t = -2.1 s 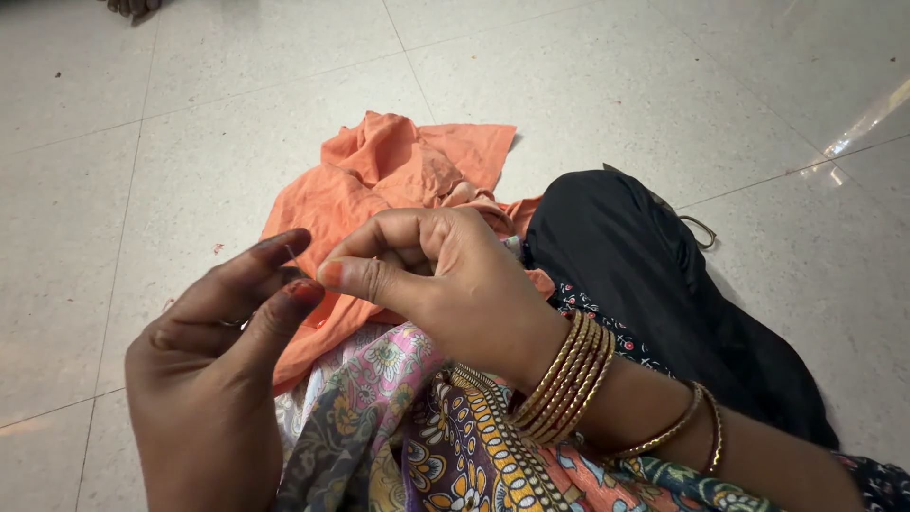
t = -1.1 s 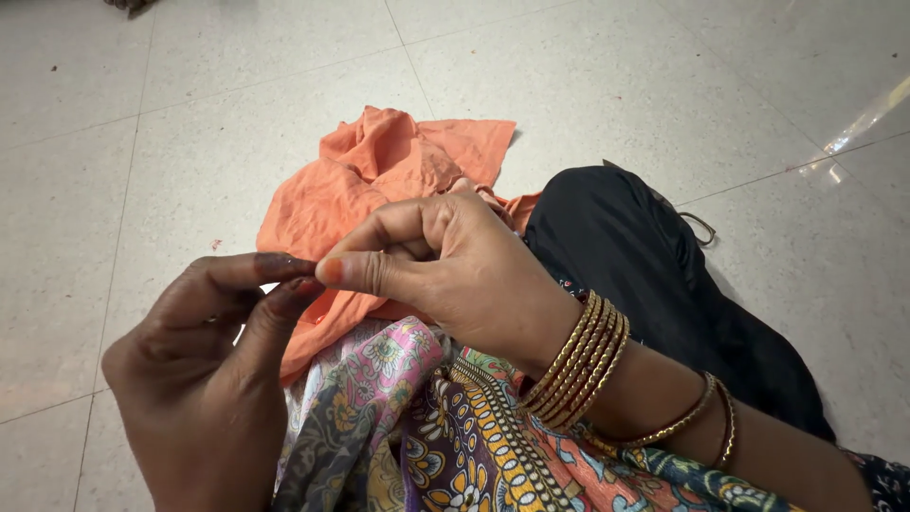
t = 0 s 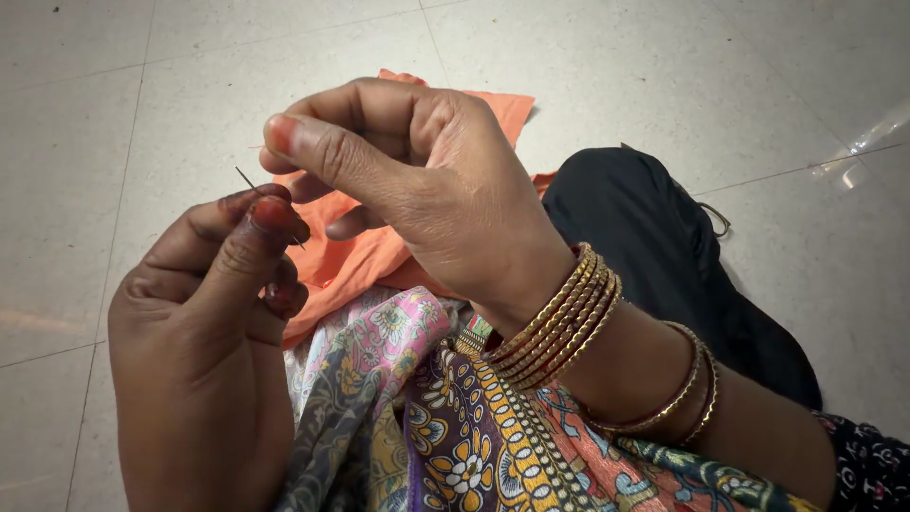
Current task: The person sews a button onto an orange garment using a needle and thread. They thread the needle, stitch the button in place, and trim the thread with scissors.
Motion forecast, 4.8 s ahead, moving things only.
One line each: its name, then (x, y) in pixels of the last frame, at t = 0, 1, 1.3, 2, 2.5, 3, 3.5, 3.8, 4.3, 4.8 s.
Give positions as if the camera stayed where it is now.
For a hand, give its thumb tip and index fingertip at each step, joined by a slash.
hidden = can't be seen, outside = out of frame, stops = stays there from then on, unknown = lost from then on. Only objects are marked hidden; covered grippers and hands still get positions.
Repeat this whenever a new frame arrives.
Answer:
sewing needle: (262, 195) (267, 197) (268, 197) (271, 200) (273, 198) (274, 198) (273, 201) (272, 202) (272, 204) (242, 199)
orange thread: (259, 148) (263, 176) (264, 178) (267, 178) (268, 180) (267, 182) (238, 169) (240, 174) (307, 199) (333, 162)
left hand: (256, 214)/(273, 206) (283, 225)/(282, 217) (282, 229)/(284, 219) (286, 231)/(287, 219) (292, 229)/(286, 221) (291, 233)/(290, 231) (273, 231)/(266, 228) (277, 242)/(266, 235) (280, 242)/(271, 237) (241, 211)/(224, 207)
right hand: (280, 123)/(272, 134) (300, 160)/(286, 167) (300, 160)/(288, 170) (295, 158)/(286, 171) (297, 162)/(290, 169) (290, 169)/(288, 181) (284, 170)/(265, 185) (285, 187)/(267, 190) (331, 147)/(309, 156) (425, 133)/(422, 141)

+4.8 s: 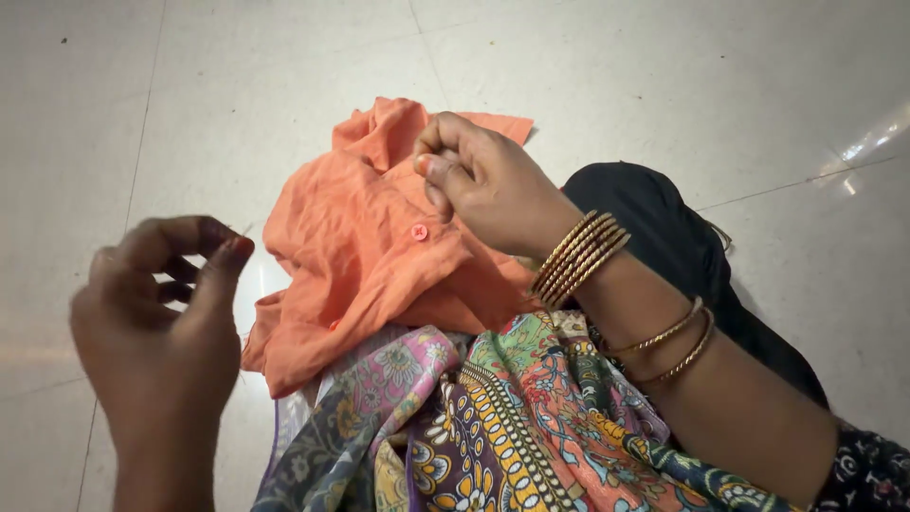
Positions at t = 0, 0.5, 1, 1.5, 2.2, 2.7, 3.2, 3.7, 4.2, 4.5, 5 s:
sewing needle: (245, 232) (213, 194) hidden hidden hidden hidden hidden hidden hidden hidden hidden
orange thread: (334, 192) (293, 173) hidden hidden hidden (500, 156) (509, 172) (494, 175) (440, 150) (405, 134) (342, 105)
metal scissors: (719, 236) (719, 236) (719, 236) (719, 236) (719, 236) (719, 236) (719, 236) (719, 236) (692, 235) (694, 232) (540, 160)
left hand: (243, 244)/(227, 241) (205, 196)/(194, 199) (50, 240)/(43, 238) (72, 338)/(69, 335) (449, 94)/(479, 102) (476, 156)/(486, 164) (478, 176)/(505, 199) (465, 171)/(474, 176) (392, 129)/(400, 137) (372, 115)/(373, 122) (327, 125)/(336, 126)
right hand: (424, 162)/(422, 169) (478, 106)/(473, 117) (534, 136)/(534, 147) (555, 132)/(550, 142) (500, 118)/(499, 124) (518, 145)/(515, 151) (526, 156)/(522, 157) (574, 189)/(572, 188) (723, 278)/(726, 269) (698, 264)/(706, 274) (599, 235)/(567, 280)

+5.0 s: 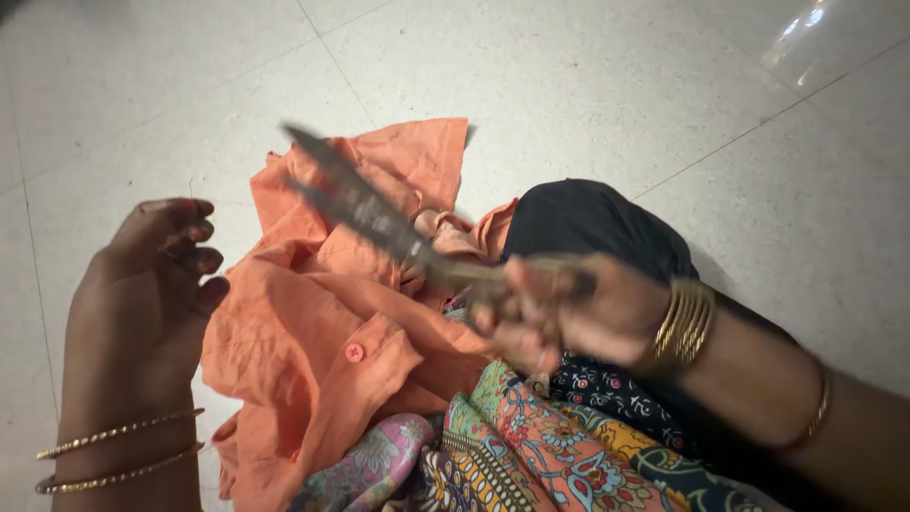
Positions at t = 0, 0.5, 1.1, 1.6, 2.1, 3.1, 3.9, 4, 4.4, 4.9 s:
orange thread: (192, 188) (241, 221) (237, 253) (223, 257) (209, 262) (136, 316) (7, 437) outside (26, 497) outside
metal scissors: (412, 249) (311, 321) (312, 320) (359, 296) (645, 160) (618, 218) stops
orange thread spool: hidden hidden hidden hidden hidden (551, 132) (753, 217) stops
left hand: (181, 218)/(193, 215) (200, 225)/(219, 234) (201, 244)/(216, 243) (246, 233)/(268, 238) (187, 249)/(205, 244) (69, 322)/(97, 318) (75, 502)/(93, 417) outside/(4, 439) outside/(43, 473) (83, 488)/(156, 456)
right hand: (526, 272)/(504, 326) (408, 314)/(398, 365) (395, 347)/(412, 368) (416, 330)/(428, 345) (634, 184)/(653, 184) (555, 149)/(569, 142) outside outside outside outside

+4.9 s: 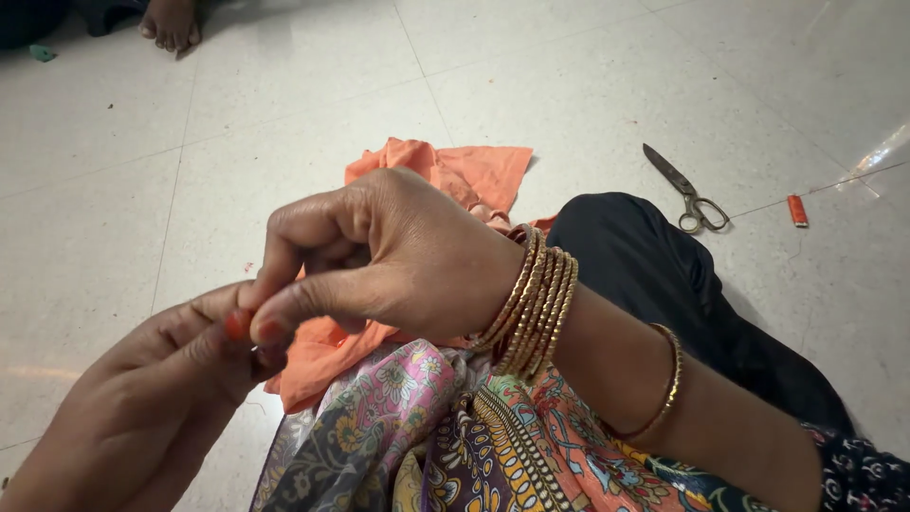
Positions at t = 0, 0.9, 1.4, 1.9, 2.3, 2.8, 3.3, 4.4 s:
orange thread: (253, 324) hidden hidden hidden hidden (258, 178) (245, 213) (252, 240)
left hand: (234, 311)/(276, 315) (310, 304)/(313, 306) (339, 343)/(337, 344) (310, 381)/(306, 380) (279, 369)/(274, 364) (243, 201)/(237, 153) (213, 196)/(220, 220) (207, 230)/(231, 225)
right hand: (273, 315)/(267, 316) (479, 194)/(480, 205) (499, 153)/(494, 153) (446, 178)/(447, 186) (378, 116)/(371, 139) (285, 160)/(303, 212) (262, 227)/(275, 214) (268, 244)/(276, 248)

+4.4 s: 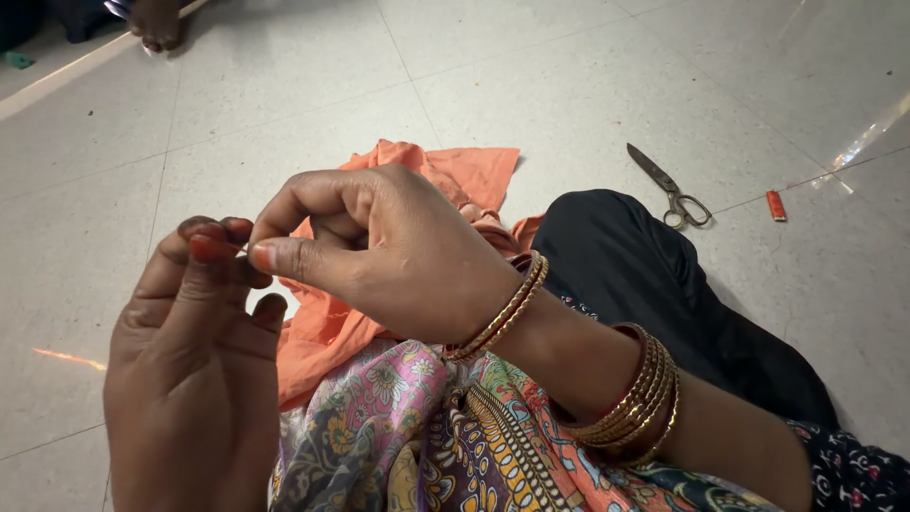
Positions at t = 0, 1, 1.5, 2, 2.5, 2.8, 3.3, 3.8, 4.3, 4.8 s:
sewing needle: hidden hidden hidden hidden hidden hidden (273, 254) (284, 255) (295, 256) (305, 256)
orange thread: (245, 252) (271, 239) (287, 263) (239, 235) (220, 244) (231, 242) (270, 264) (272, 255) (279, 277) (303, 275)
left hand: (200, 243)/(223, 237) (241, 248)/(252, 241) (276, 264)/(302, 265) (230, 258)/(250, 249) (215, 256)/(214, 226) (206, 266)/(205, 237) (273, 278)/(251, 255) (256, 271)/(273, 277) (258, 289)/(298, 269) (301, 306)/(326, 291)
right hand: (261, 256)/(267, 259) (289, 220)/(302, 208) (255, 226)/(267, 215) (264, 246)/(262, 241) (272, 280)/(267, 259) (291, 262)/(287, 262) (299, 241)/(290, 259) (289, 216)/(279, 232) (310, 233)/(303, 288) (328, 201)/(315, 252)

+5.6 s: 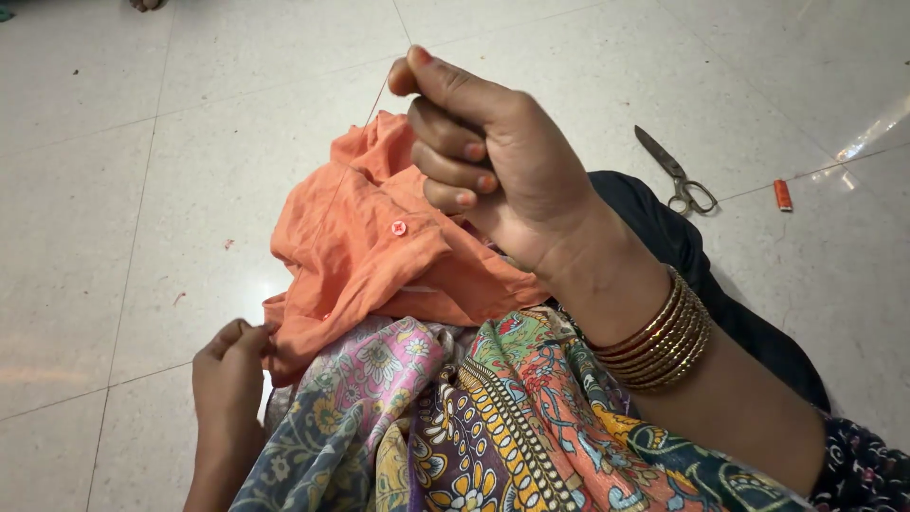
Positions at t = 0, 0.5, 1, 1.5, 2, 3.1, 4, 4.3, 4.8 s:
orange shirt: (377, 242) (377, 242) (377, 242) (377, 242) (377, 242) (300, 270) (370, 252) stops
sewing needle: (377, 100) (374, 225) (371, 191) (454, 110) hidden hidden hidden hidden hidden
orange thread: (334, 192) (342, 245) (235, 261) (392, 154) (560, 107) hidden hidden (545, 148) hidden
left hand: (266, 329)/(270, 347) (269, 228)/(290, 245) (148, 265)/(153, 294) (205, 284)/(237, 302) (248, 327)/(251, 330) (84, 282)/(115, 279) (294, 280)/(291, 251) (242, 307)/(260, 267) (264, 341)/(249, 338)
right hand: (427, 66)/(398, 105) (354, 231)/(371, 248) (381, 191)/(377, 215) (483, 79)/(466, 84) outside/(684, 7) (384, 220)/(377, 243) (424, 193)/(409, 199) (613, 57)/(621, 40) (435, 151)/(419, 144)

